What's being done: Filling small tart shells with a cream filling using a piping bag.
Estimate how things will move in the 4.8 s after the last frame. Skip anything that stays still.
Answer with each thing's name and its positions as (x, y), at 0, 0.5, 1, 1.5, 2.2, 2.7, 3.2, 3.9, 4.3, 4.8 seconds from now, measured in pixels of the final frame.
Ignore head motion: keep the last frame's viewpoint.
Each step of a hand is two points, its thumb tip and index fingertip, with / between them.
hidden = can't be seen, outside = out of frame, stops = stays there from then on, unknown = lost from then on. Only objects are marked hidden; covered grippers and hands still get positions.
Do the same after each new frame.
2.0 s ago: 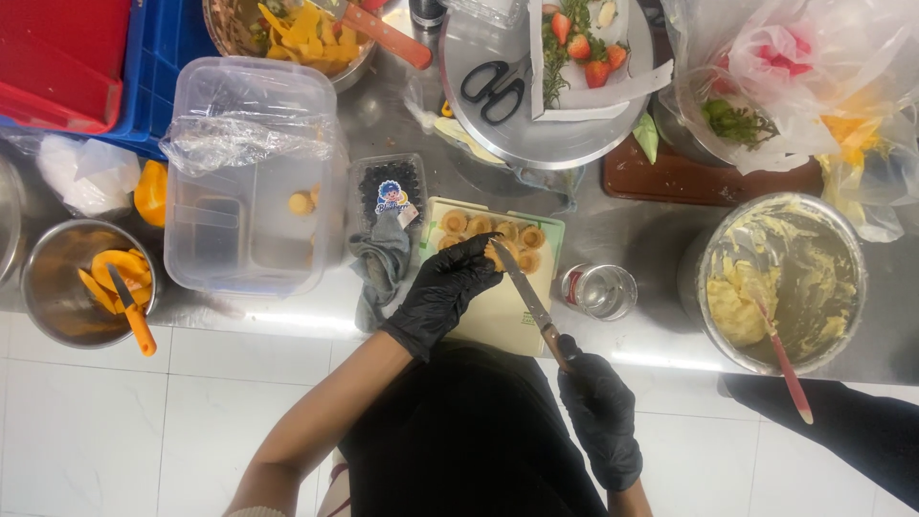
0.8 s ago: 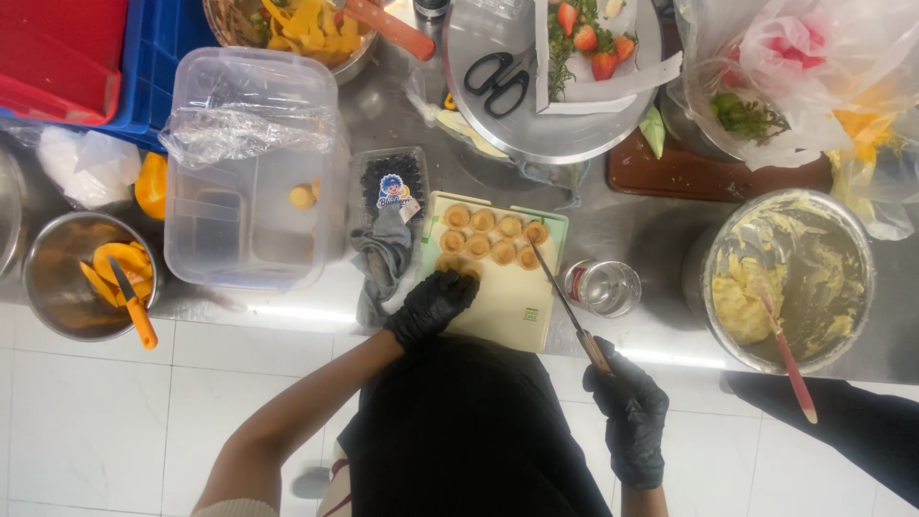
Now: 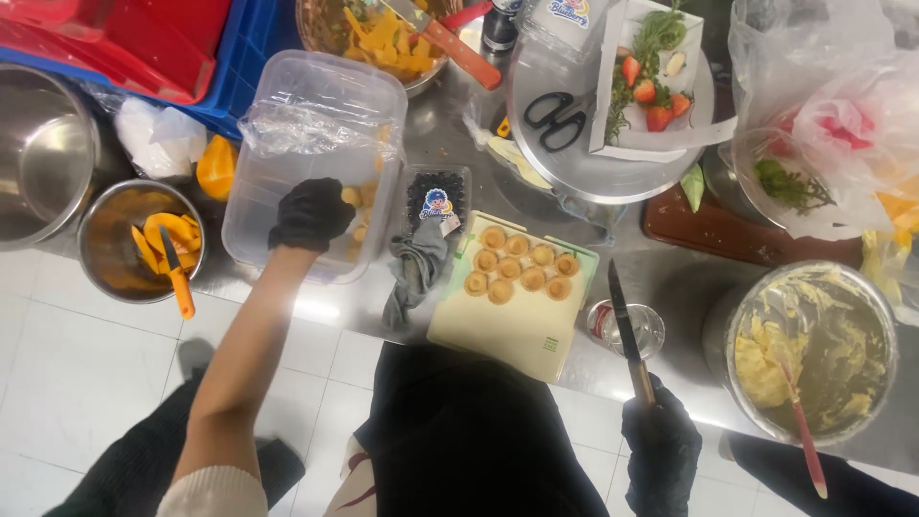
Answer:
wooden-handled knife: (629, 342) (618, 342) (613, 343) (671, 371) (662, 380) (665, 406) (646, 388) (654, 383) (657, 382) (661, 397)
small tart shell: hidden hidden (327, 193) (485, 286) (590, 306) (629, 324) (633, 332) (539, 310) (532, 299) (525, 302)
left hand: (351, 195)/(338, 193) (367, 220)/(379, 178) (337, 199)/(357, 186) (479, 286)/(484, 269) (573, 311)/(575, 313) (621, 325)/(619, 325) (622, 333)/(623, 334) (525, 323)/(534, 314) (519, 319)/(528, 300) (346, 205)/(332, 211)
right hand: (634, 404)/(637, 382) (621, 405)/(626, 380) (622, 397)/(621, 375) (731, 446)/(696, 394) (679, 413)/(664, 399) (692, 475)/(680, 443) (633, 451)/(641, 438) (659, 438)/(665, 413) (677, 436)/(663, 415) (676, 442)/(660, 423)

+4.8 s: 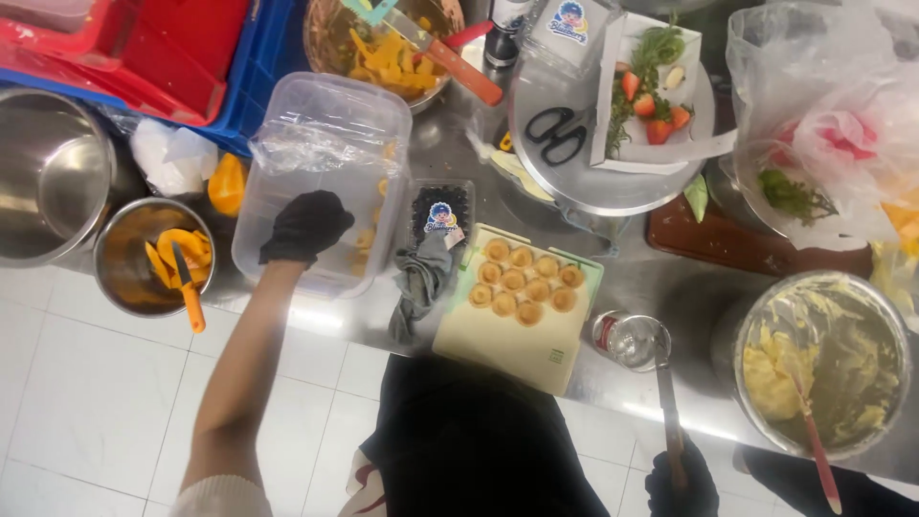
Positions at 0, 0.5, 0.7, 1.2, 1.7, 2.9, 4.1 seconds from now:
wooden-handled knife: (668, 402) (663, 391) (671, 392) (615, 371) (589, 357) (660, 377) (658, 399)
small tart shell: hidden hidden (348, 200) (534, 283) (547, 297) (550, 308) (556, 316)
small tart shell: hidden hidden (324, 208) (495, 306) (517, 316) hidden (647, 333)
left hand: (351, 210)/(338, 216) (369, 230)/(376, 222) (333, 199)/(344, 195) (507, 291)/(515, 279) (537, 307)/(541, 306) (555, 330)/(558, 326) (635, 335)/(644, 315)
right hand: (683, 448)/(667, 429) (679, 434)/(664, 418) (688, 441)/(669, 420) (635, 427)/(628, 399) (602, 427)/(613, 421) (676, 410)/(667, 390) (648, 466)/(662, 443)

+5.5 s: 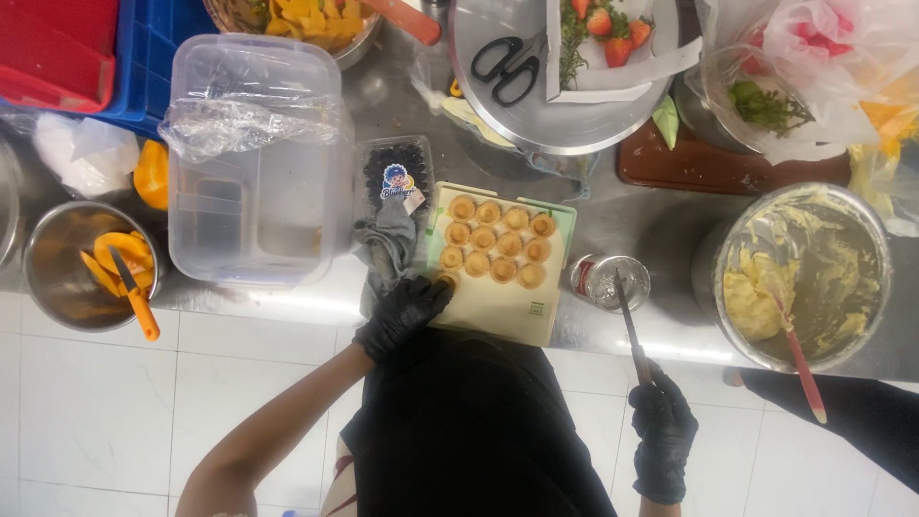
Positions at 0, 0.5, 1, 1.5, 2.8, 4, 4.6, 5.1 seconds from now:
wooden-handled knife: (632, 336) (637, 330) (642, 332) (657, 328) (593, 316) (586, 316) (583, 313) (566, 310)
small tart shell: hidden hidden hidden (316, 203) (502, 274) (464, 285) stops
left hand: (431, 305)/(448, 286) (290, 181)/(280, 201) (331, 240)/(329, 237) (304, 221)/(324, 190) (489, 293)/(494, 272) (294, 193)/(283, 201) (324, 174)/(330, 151) (316, 233)/(325, 222)
right hand: (655, 388)/(649, 365) (664, 381)/(655, 367) (667, 378)/(659, 360) (683, 381)/(663, 362) (628, 383)/(621, 353) (625, 367)/(606, 345) (623, 362)/(599, 340) (612, 351)/(584, 335)

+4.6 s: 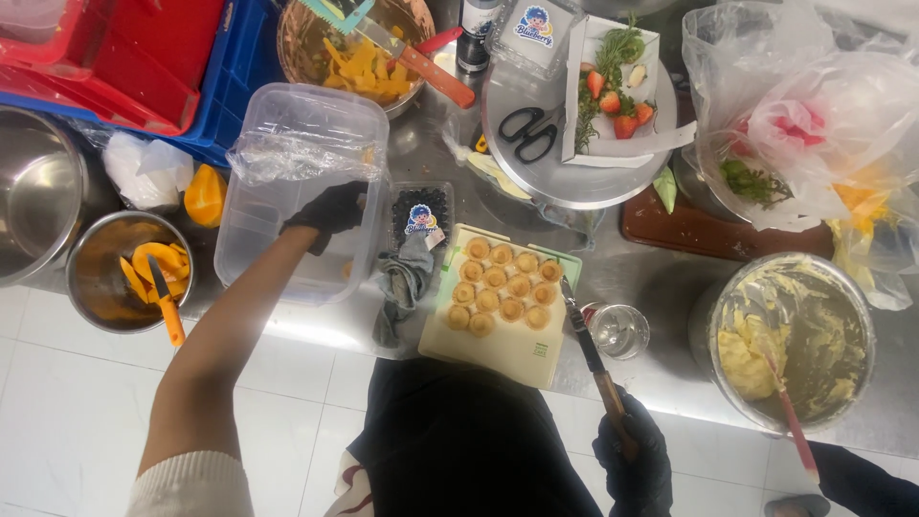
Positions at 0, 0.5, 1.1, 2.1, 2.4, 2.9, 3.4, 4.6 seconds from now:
wooden-handled knife: (595, 362) (580, 356) (561, 339) (614, 360) (609, 365) (600, 364) (588, 357) (573, 339)
small tart shell: hidden (370, 252) (517, 273) (512, 337) stops
left hand: (364, 212)/(371, 193) (366, 258)/(374, 250) (497, 288)/(505, 275) (499, 346)/(510, 340) (497, 336)/(494, 333) (336, 195)/(322, 212) (363, 210)/(368, 199) (502, 290)/(513, 257)
right hand: (633, 412)/(609, 391) (623, 398)/(595, 383) (586, 420)/(595, 389) (641, 430)/(645, 403) (632, 430)/(636, 404) (620, 424)/(621, 396) (625, 411)/(610, 389) (605, 422)/(610, 386)

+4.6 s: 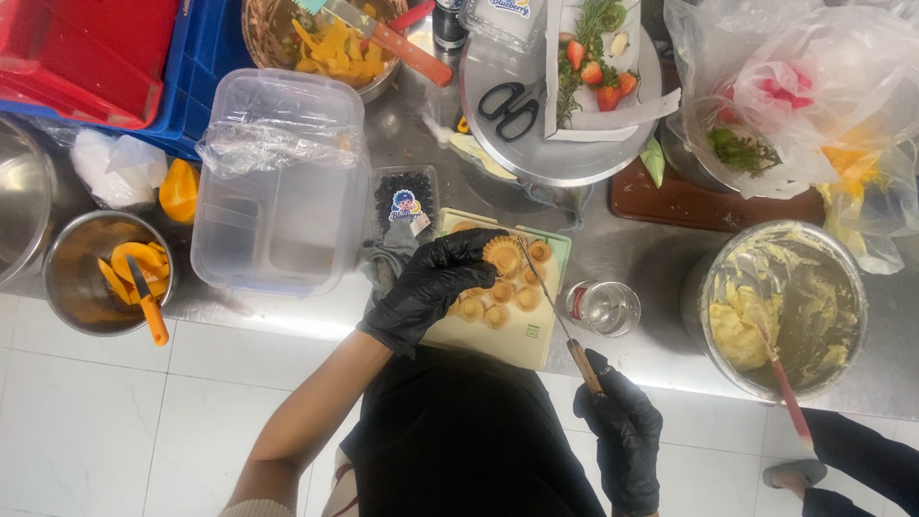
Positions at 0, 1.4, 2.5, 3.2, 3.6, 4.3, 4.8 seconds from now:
wooden-handled knife: (560, 322) (568, 325) (642, 357) (649, 321) (644, 330) stops
piping bag of cream: (481, 158) (481, 158) (481, 158) (481, 158) (468, 149) (504, 247) (573, 276)
small cup with red label: (605, 307) (605, 307) (605, 307) (639, 285) stops
small tart shell: (503, 257) (518, 275) (540, 336) (530, 324) stops
left hand: (486, 275)/(496, 241) (500, 293)/(509, 265) (522, 350)/(533, 345) (516, 341)/(518, 333) (486, 144)/(487, 163) (508, 245)/(509, 237) (502, 261)/(509, 238)
right hand: (594, 402)/(599, 367) (597, 396)/(609, 366) (658, 393)/(657, 380) (640, 335)/(658, 319) (549, 339)/(559, 315) (574, 299)/(555, 274) (558, 273)/(539, 276)

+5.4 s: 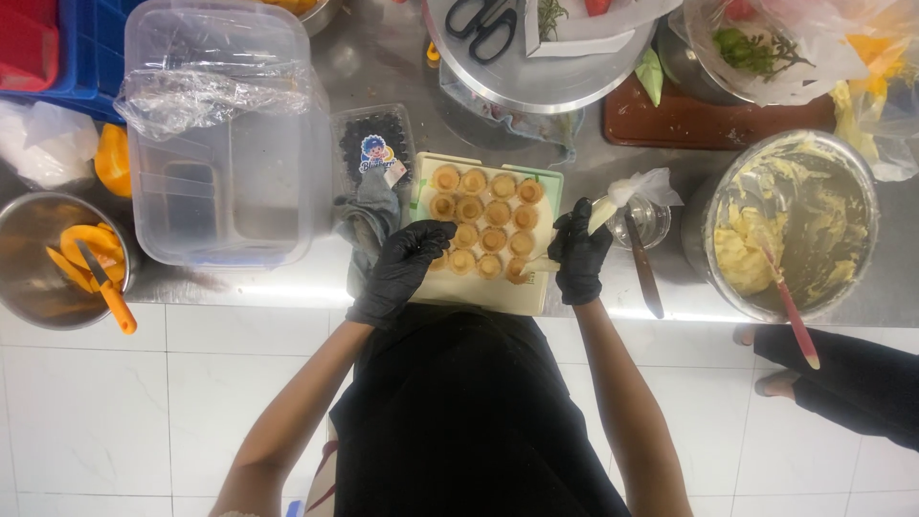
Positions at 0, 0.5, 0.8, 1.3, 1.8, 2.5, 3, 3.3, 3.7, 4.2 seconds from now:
piping bag of cream: (593, 220) (594, 224) (618, 231) (600, 227) (592, 231) (608, 225) (614, 234) (615, 237) (619, 238) (642, 242)
left hand: (441, 245)/(451, 229) (515, 277)/(516, 246) (556, 281)/(561, 267) (482, 238)/(484, 228) (425, 223)/(429, 212) (500, 278)/(504, 253) (531, 282)/(537, 265) (536, 278)/(538, 270) (539, 283)/(542, 273) (548, 270)/(553, 261)
right hand: (585, 204)/(567, 223) (582, 212)/(568, 225) (585, 219)/(581, 204) (582, 224)/(565, 235) (576, 224)/(559, 240) (602, 208)/(585, 241) (630, 203)/(619, 244) (626, 206)/(615, 244) (623, 205)/(616, 242) (635, 217)/(608, 255)

